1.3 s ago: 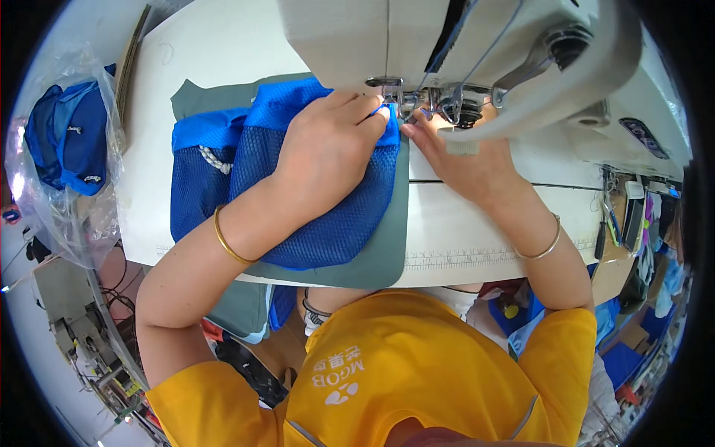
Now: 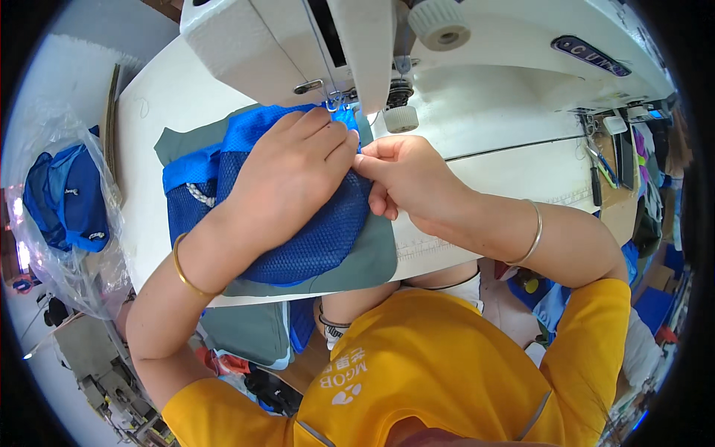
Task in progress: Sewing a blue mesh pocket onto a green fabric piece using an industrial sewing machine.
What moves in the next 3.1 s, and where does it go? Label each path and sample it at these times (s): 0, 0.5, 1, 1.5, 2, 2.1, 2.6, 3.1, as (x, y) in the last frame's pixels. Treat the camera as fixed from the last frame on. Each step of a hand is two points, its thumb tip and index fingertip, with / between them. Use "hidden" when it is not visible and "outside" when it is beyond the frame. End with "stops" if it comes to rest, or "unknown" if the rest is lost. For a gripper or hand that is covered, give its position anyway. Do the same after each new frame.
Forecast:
left hand: (336, 171)/(337, 156) (335, 168)/(345, 143) (338, 165)/(350, 138) (344, 164)/(353, 137) (343, 167)/(352, 138) (345, 167)/(352, 137) (346, 160)/(350, 134) (344, 155)/(350, 135)
right hand: (355, 155)/(353, 176) (354, 160)/(355, 189) (373, 187)/(390, 193) (389, 213)/(380, 171) (390, 214)/(384, 172) (392, 214)/(386, 172) (392, 211)/(384, 170) (391, 205)/(379, 168)

